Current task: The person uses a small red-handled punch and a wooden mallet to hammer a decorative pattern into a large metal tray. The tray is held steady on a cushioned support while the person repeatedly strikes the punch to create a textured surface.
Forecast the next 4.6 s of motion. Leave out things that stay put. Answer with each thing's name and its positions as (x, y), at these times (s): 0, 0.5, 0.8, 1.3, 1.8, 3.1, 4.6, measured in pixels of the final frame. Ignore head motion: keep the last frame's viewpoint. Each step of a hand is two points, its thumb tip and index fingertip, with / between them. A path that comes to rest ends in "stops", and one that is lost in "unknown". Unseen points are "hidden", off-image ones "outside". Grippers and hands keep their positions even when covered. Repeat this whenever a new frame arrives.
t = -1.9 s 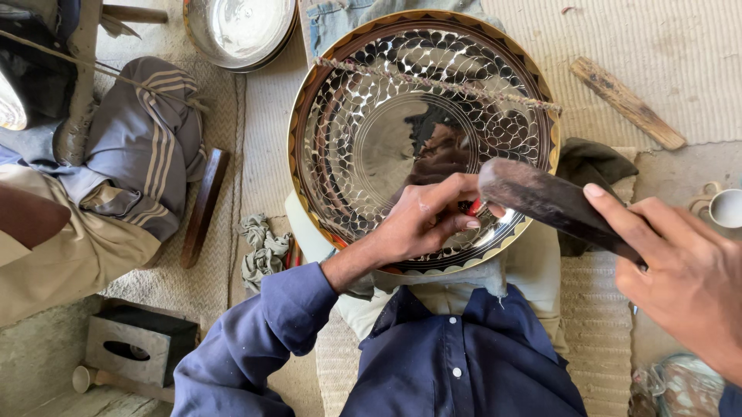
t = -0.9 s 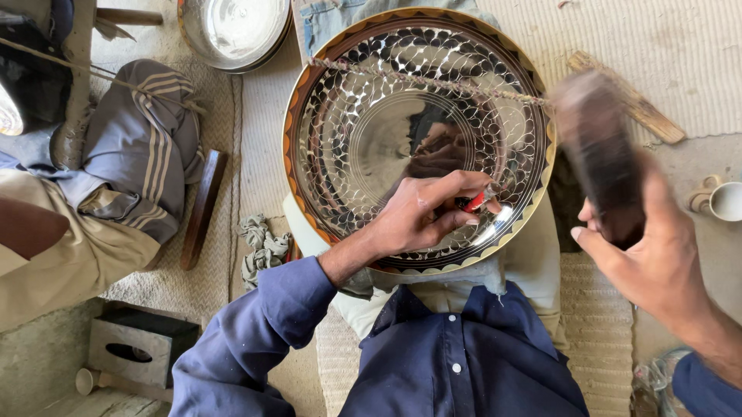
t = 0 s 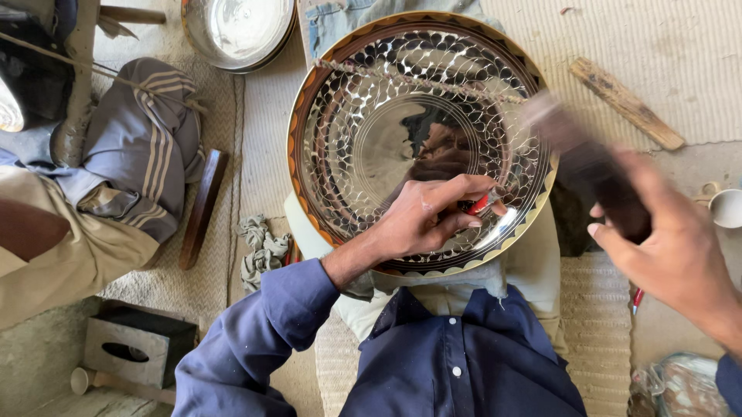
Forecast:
dark wooden mallet: (589, 166) (602, 169) (555, 200) (580, 192) (581, 191) (575, 152) (569, 172)
small red-handled punch: (482, 203) (480, 204) (477, 207) (479, 206) (474, 189) stops
left hand: (480, 224)/(494, 181) (479, 225)/(492, 183) (479, 224)/(492, 188) (475, 224)/(493, 188) (473, 211)/(478, 171) (475, 213)/(483, 173) (476, 212)/(485, 172)
right hand: (589, 226)/(603, 162) (600, 228)/(618, 143) (615, 233)/(605, 164) (633, 240)/(603, 178) (636, 221)/(621, 162) (611, 218)/(587, 142) (611, 209)/(613, 143)

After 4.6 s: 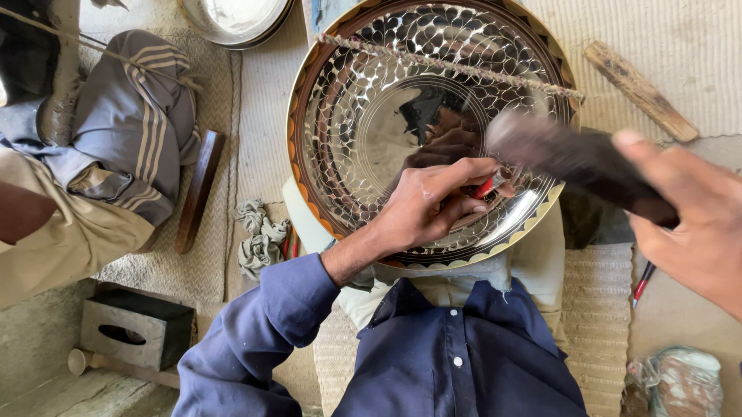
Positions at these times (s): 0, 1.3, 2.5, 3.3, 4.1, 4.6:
dark wooden mallet: (583, 164) (638, 199) (599, 176) (581, 171) (665, 117) (594, 155)
small red-handled punch: (487, 185) (479, 169) (491, 185) stops
left hand: (484, 205)/(496, 163) (482, 193)/(484, 142) (489, 207)/(500, 167) (485, 202)/(498, 162) stops
right hand: (625, 204)/(632, 135) (548, 225)/(603, 201) (638, 227)/(645, 146) (638, 212)/(646, 138) (638, 200)/(657, 125) (635, 212)/(619, 132)

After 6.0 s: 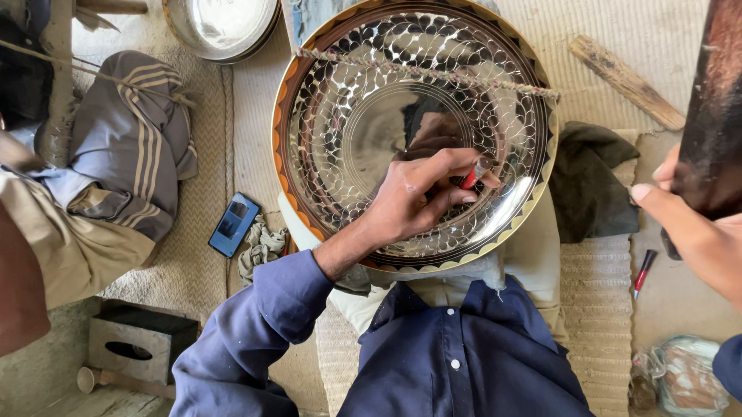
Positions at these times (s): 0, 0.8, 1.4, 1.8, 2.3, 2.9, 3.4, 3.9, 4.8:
dark wooden mallet: (713, 127) (655, 171) (608, 129) (546, 142) (563, 125) (554, 121) (532, 150) (544, 145) (606, 202)
right hand: (633, 178)/(650, 184) (583, 224)/(646, 188) (613, 198)/(644, 110) (623, 180)/(584, 115) (611, 175)/(602, 99) (599, 168)/(586, 105) (618, 174)/(569, 126) (623, 191)/(591, 131) (534, 239)/(568, 221)

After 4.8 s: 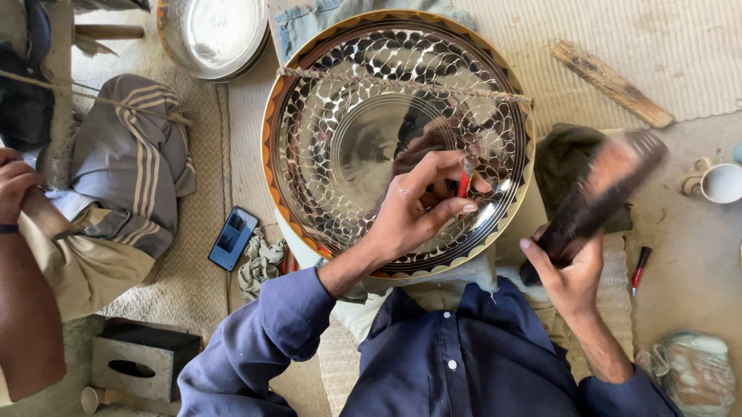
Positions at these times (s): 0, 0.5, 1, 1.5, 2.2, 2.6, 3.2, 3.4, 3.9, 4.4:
dark wooden mallet: (595, 203) (673, 173) (556, 156) (638, 103) (572, 127) (542, 164) (550, 180) (546, 184) (576, 153) (561, 150)
small red-handled punch: (465, 182) (469, 197) (466, 196) (465, 199) (466, 200) (465, 202) (465, 204) (461, 200) (464, 194) (471, 196)
left hand: (469, 205)/(468, 156) (466, 219)/(474, 171) (463, 216)/(472, 173) (461, 217)/(466, 173) (464, 217)/(470, 176) (466, 218)/(474, 180) (463, 221)/(475, 184) (465, 216)/(471, 175) (466, 214)/(467, 168) (469, 215)/(476, 178)
right hand: (527, 241)/(559, 222) (603, 233)/(643, 215) (592, 209)/(568, 135) (594, 193)/(602, 160) (586, 197)/(578, 113) (596, 204)/(566, 137) (613, 215)/(577, 148) (610, 220)/(571, 157) (636, 192)/(613, 133) (610, 199)/(578, 125)

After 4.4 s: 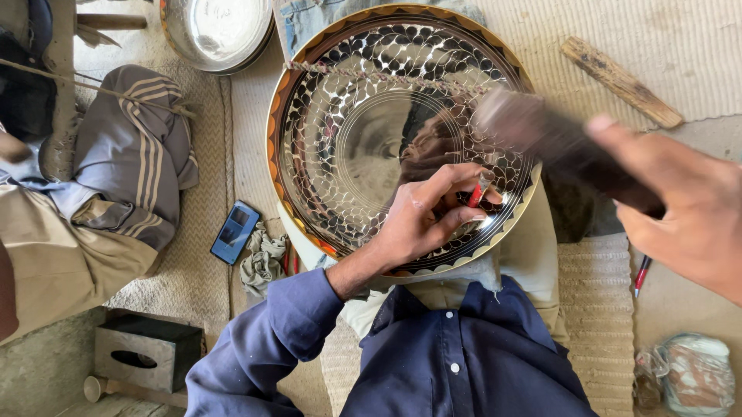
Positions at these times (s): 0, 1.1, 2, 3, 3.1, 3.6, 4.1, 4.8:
dark wooden mallet: (570, 148) (593, 120) (598, 117) (555, 168) (590, 131) (546, 166) (583, 161) (691, 183)
small red-handled punch: (477, 195) (477, 192) (478, 194) (476, 196) (477, 193) (475, 194) (448, 165) (475, 183)
left hand: (474, 214)/(482, 176) (475, 211)/(485, 167) (473, 212)/(483, 169) (474, 214)/(482, 169) (474, 214)/(481, 171) (474, 214)/(483, 173) (458, 185)/(455, 153) (478, 209)/(479, 162)
right hand: (619, 198)/(589, 123) (615, 193)/(605, 96) (610, 198)/(595, 103) (629, 208)/(579, 135) (608, 202)/(598, 107) (623, 196)/(580, 130) (573, 213)/(615, 142) (604, 245)/(649, 228)

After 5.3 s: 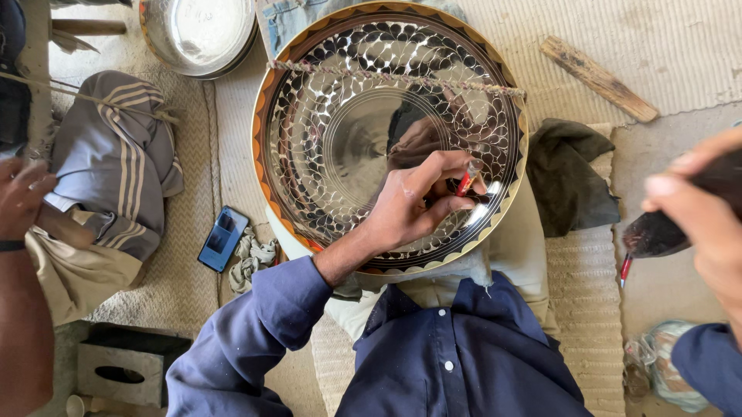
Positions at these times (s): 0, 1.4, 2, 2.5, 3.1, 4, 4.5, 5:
dark wooden mallet: (696, 203) (566, 154) (564, 175) (568, 177) (586, 167) (533, 172) (530, 171) (555, 148)
right hand: (636, 189)/(637, 185) (614, 203)/(607, 125) (623, 213)/(617, 145) (627, 221)/(609, 157) (618, 213)/(628, 190) (593, 203)/(604, 133) (598, 197)/(609, 140) (585, 187)/(602, 154)

